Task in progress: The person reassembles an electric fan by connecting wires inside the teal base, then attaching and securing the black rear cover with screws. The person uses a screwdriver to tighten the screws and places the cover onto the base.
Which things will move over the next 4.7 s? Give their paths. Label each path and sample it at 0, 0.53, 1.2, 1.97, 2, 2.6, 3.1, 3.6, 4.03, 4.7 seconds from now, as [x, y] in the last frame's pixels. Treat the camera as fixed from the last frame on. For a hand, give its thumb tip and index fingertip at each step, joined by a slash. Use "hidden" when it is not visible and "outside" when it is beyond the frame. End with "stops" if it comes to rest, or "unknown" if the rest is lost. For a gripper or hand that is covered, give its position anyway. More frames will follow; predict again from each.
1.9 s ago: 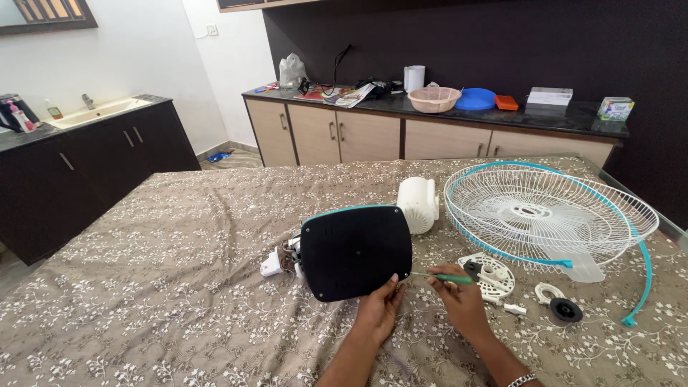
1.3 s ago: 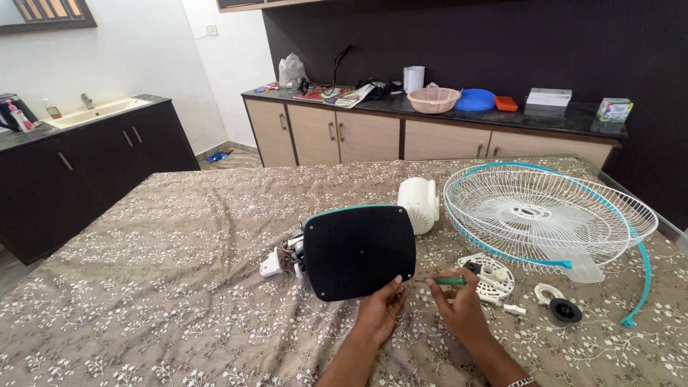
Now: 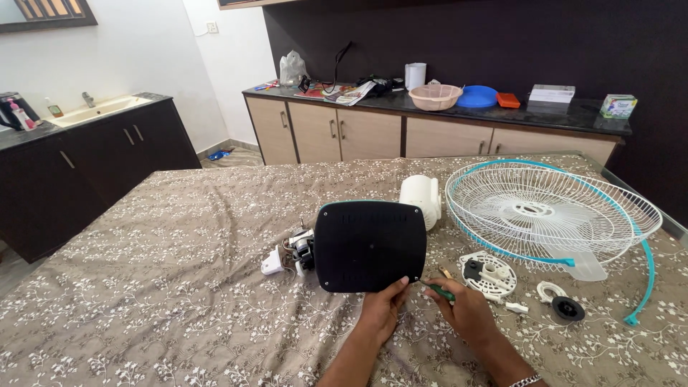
green-handled screwdriver: [436, 289] [424, 282] [423, 289] [421, 285] [421, 285] [422, 284] [421, 287] [428, 296] [424, 287] [419, 286]
right hand: [428, 296]/[437, 280] [429, 302]/[424, 286] [422, 306]/[419, 294] [423, 308]/[417, 288] [421, 308]/[416, 288] [424, 305]/[419, 285] [425, 308]/[421, 291] [425, 304]/[423, 284] [427, 302]/[423, 285] [424, 304]/[416, 290]

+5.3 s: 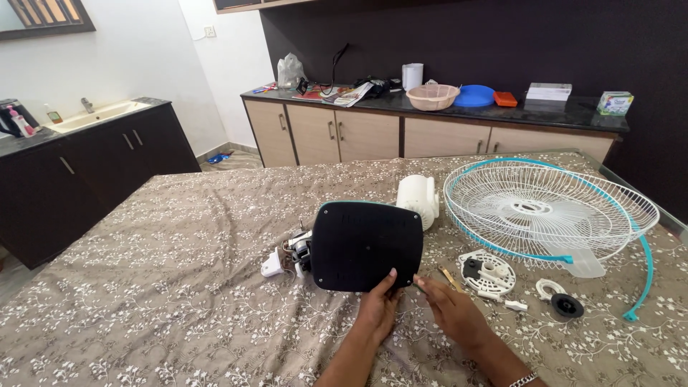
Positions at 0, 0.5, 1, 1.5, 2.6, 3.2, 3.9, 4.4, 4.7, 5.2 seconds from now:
teal fan base with black cover: [367, 246] [365, 248] [370, 246] [370, 247] [379, 240] [404, 245] [405, 257] [400, 250] [360, 237] [233, 267]
green-handled screwdriver: [420, 288] [420, 290] [420, 290] [422, 289] [467, 272] [470, 269] [446, 281] [465, 271] [461, 274] [448, 279]
left hand: [395, 272]/[391, 265] [393, 270]/[389, 263] [396, 273]/[394, 265] [398, 273]/[391, 263] [398, 273]/[381, 265] [362, 256]/[348, 250] [377, 266]/[357, 250] [373, 277]/[359, 248] [331, 265]/[315, 241] [177, 273]/[173, 259]
right hand: [425, 301]/[420, 281] [415, 299]/[426, 292] [423, 303]/[412, 292] [427, 302]/[418, 288] [458, 271]/[455, 273] [460, 266]/[457, 270] [434, 280]/[439, 282] [456, 270]/[453, 276] [452, 272]/[449, 274] [438, 279]/[436, 287]

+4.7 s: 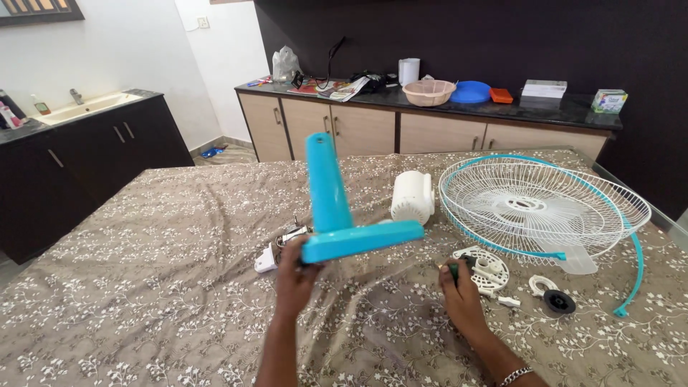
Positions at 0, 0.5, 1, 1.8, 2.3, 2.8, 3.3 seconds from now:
teal fan base with black cover: [353, 232] [225, 262] [204, 291] [192, 295] stops
green-handled screwdriver: [454, 270] [440, 275] [434, 283] [419, 291] [415, 298] [416, 300] [419, 286]
fan motor with white bracket: [277, 247] [277, 247] [277, 247] [297, 243] [295, 241] [295, 240] [310, 241]
left hand: [323, 261]/[308, 237] [167, 269]/[162, 254] [143, 296]/[133, 285] [320, 252]/[289, 231] [315, 244]/[280, 233] [317, 244]/[292, 232] [323, 242]/[305, 231]
right hand: [444, 267]/[441, 269] [431, 274]/[429, 282] [425, 285]/[423, 287] [415, 299]/[413, 283] [408, 305]/[412, 298] [409, 306]/[412, 300] [414, 291]/[417, 276]

